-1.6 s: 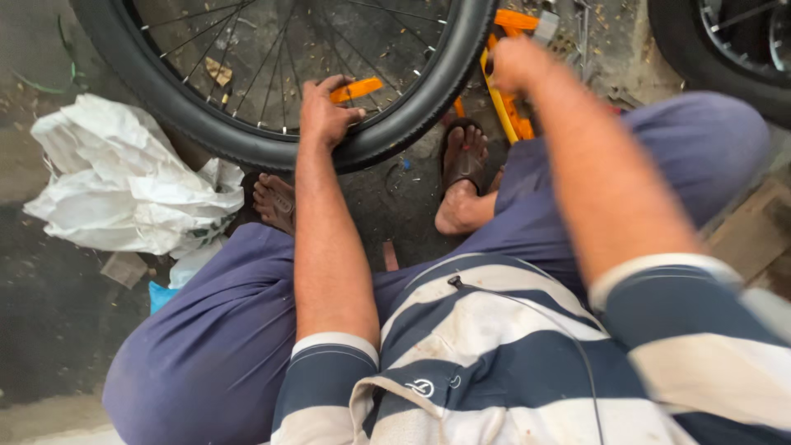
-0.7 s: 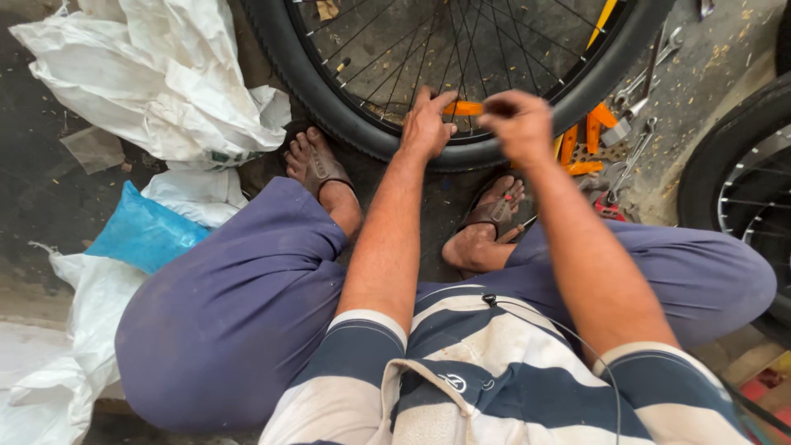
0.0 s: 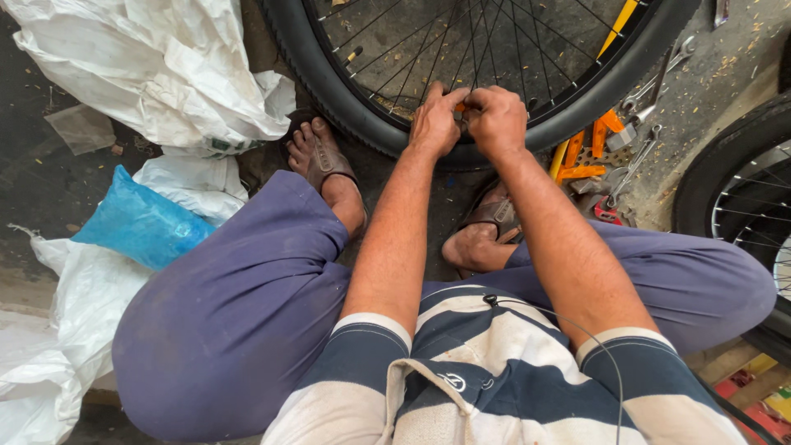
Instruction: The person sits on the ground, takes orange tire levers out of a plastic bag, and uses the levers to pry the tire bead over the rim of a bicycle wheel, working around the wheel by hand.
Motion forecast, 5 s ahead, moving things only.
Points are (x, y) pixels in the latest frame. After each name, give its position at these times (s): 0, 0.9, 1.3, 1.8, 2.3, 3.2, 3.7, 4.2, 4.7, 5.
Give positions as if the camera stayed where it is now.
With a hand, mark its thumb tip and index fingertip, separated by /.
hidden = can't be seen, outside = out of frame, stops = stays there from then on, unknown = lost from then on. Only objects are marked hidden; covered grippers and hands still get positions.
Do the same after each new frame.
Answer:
bicycle wheel with black spokes: (480, 37) (472, 37) (464, 39) (437, 16) outside outside outside outside outside (471, 0)
orange spoke reflector: (462, 108) (465, 107) (459, 109) (401, 87) outside hidden hidden hidden hidden hidden
orange spoke reflector: hidden hidden hidden hidden (525, 138) (474, 88) (469, 91) (450, 71) (459, 76) (460, 81)
left hand: (452, 123)/(466, 89) (454, 126)/(464, 88) (454, 126)/(459, 88) (381, 93)/(389, 59) (504, 136)/(489, 101) (427, 70)/(412, 59) (423, 81)/(411, 75) (417, 104)/(414, 87) (431, 86)/(425, 78) (432, 89)/(428, 80)
right hand: (467, 109)/(468, 102) (467, 104)/(477, 93) (460, 105)/(472, 97) (599, 117)/(605, 112) (545, 118)/(550, 116) (478, 101)/(485, 82) (473, 110)/(483, 92) (449, 96)/(464, 84) (459, 93)/(471, 71) (460, 98)/(476, 86)

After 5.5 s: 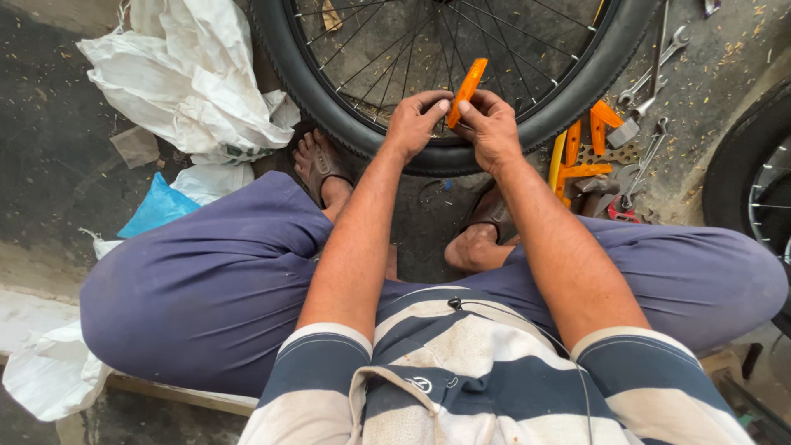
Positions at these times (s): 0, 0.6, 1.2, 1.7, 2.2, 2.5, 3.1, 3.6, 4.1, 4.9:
bicycle wheel with black spokes: (451, 22) (449, 22) (449, 34) (450, 41) (435, 49) (421, 46) (443, 51) (451, 52) stops
orange spoke reflector: (467, 93) (460, 87) (440, 76) (428, 82) (470, 103) (493, 111) (450, 103) (386, 93) (340, 81) (354, 67)
left hand: (445, 105)/(449, 95) (431, 101)/(425, 92) (432, 115)/(424, 97) (427, 106)/(420, 88) (448, 146)/(439, 103) (445, 179)/(434, 104) (449, 178)/(439, 106) (455, 177)/(445, 107) stops
right hand: (462, 103)/(461, 94) (454, 108)/(468, 99) (454, 108)/(462, 88) (462, 111)/(458, 89) (509, 101)/(511, 86) (562, 142)/(572, 134) (557, 155)/(568, 151) (461, 129)/(461, 117) (456, 126)/(456, 116) (454, 126)/(461, 109)

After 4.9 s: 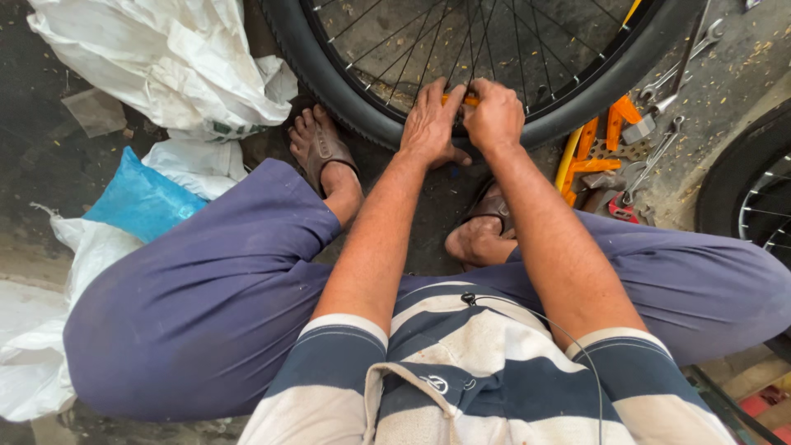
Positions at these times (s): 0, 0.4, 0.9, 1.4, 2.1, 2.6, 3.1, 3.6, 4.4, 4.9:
bicycle wheel with black spokes: (476, 25) (474, 26) outside outside outside outside outside stops
bicycle wheel with sprocket: (754, 198) (754, 198) (754, 198) (754, 198) (754, 198) (754, 198) outside outside outside outside
orange spoke reflector: (460, 100) (455, 102) (456, 96) outside stops
left hand: (464, 163)/(462, 84) (464, 166)/(462, 87) (460, 161)/(457, 79) (424, 152)/(435, 69) (223, 84)/outside outside outside outside outside unknown
right hand: (463, 105)/(473, 86) (461, 108)/(472, 92) (472, 93)/(484, 78) (576, 68)/(578, 84) (707, 100)/(775, 29) outside unknown

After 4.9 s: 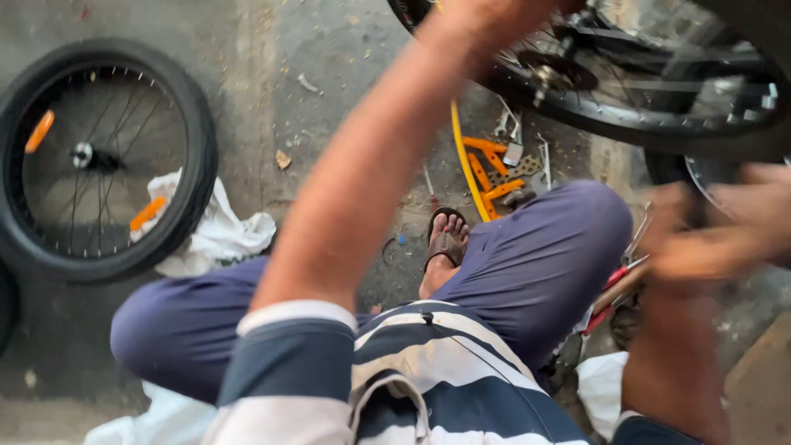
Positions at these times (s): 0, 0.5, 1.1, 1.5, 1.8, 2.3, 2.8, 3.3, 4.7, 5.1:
bicycle wheel with sprocket: (587, 62) (377, 39) (336, 128) (341, 104) (338, 112) (343, 108) (345, 106) (333, 109) (343, 120) (349, 128)
orange spoke reflector: (484, 145) (484, 145) (484, 145) (484, 145) (484, 145) (478, 150) (488, 93) (383, 172) (363, 181) (369, 187)
right hand: (649, 197)/(720, 157) (456, 63)/outside (458, 193)/(418, 176) (427, 201)/(408, 175) (479, 122)/(488, 110) (483, 139)/(481, 137) (474, 101)/(500, 77) (395, 160)/(403, 148) (376, 190)/(371, 174) (379, 193)/(372, 180)

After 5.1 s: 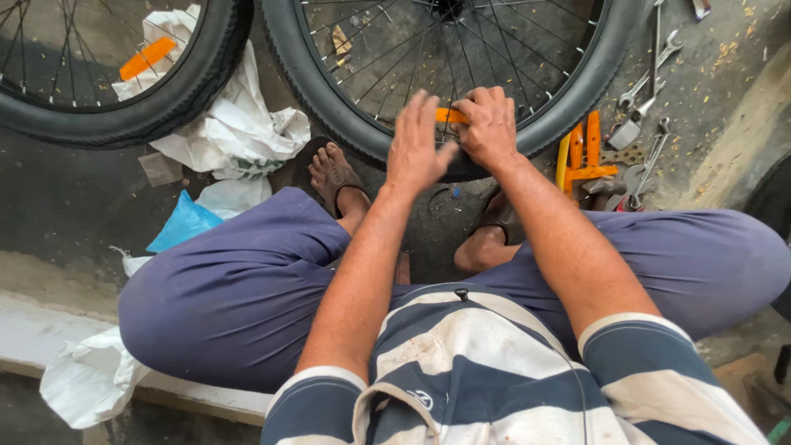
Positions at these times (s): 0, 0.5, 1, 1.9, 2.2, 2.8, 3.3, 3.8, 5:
bicycle wheel with sprocket: (451, 22) (448, 37) (435, 36) (436, 31) (443, 38) (455, 44) (457, 41) (454, 44) outside
orange spoke reflector: (450, 116) (443, 129) (441, 136) (441, 135) (447, 135) (443, 134) (445, 134) (441, 139) (446, 117)
left hand: (453, 150)/(431, 99) (442, 167)/(432, 114) (435, 192)/(433, 122) (439, 192)/(433, 122) (444, 191)/(439, 122) (451, 191)/(447, 122) (451, 192)/(448, 122) (450, 197)/(445, 127) (435, 133)/(408, 82)
right hand: (456, 127)/(454, 107) (459, 139)/(449, 121) (470, 133)/(472, 110) (557, 157)/(563, 154) (554, 117)/(563, 116) (456, 143)/(457, 133) (455, 136)/(460, 128) (453, 137)/(456, 130) outside

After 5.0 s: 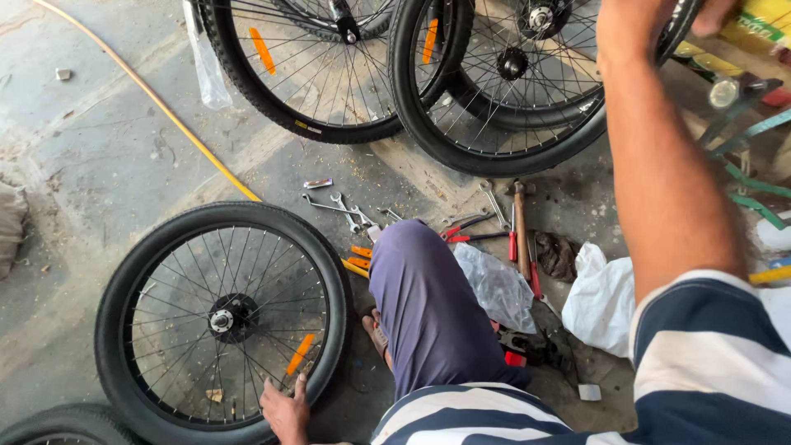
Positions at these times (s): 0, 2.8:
left hand: (302, 369)/(262, 372) (277, 420)/(273, 410)

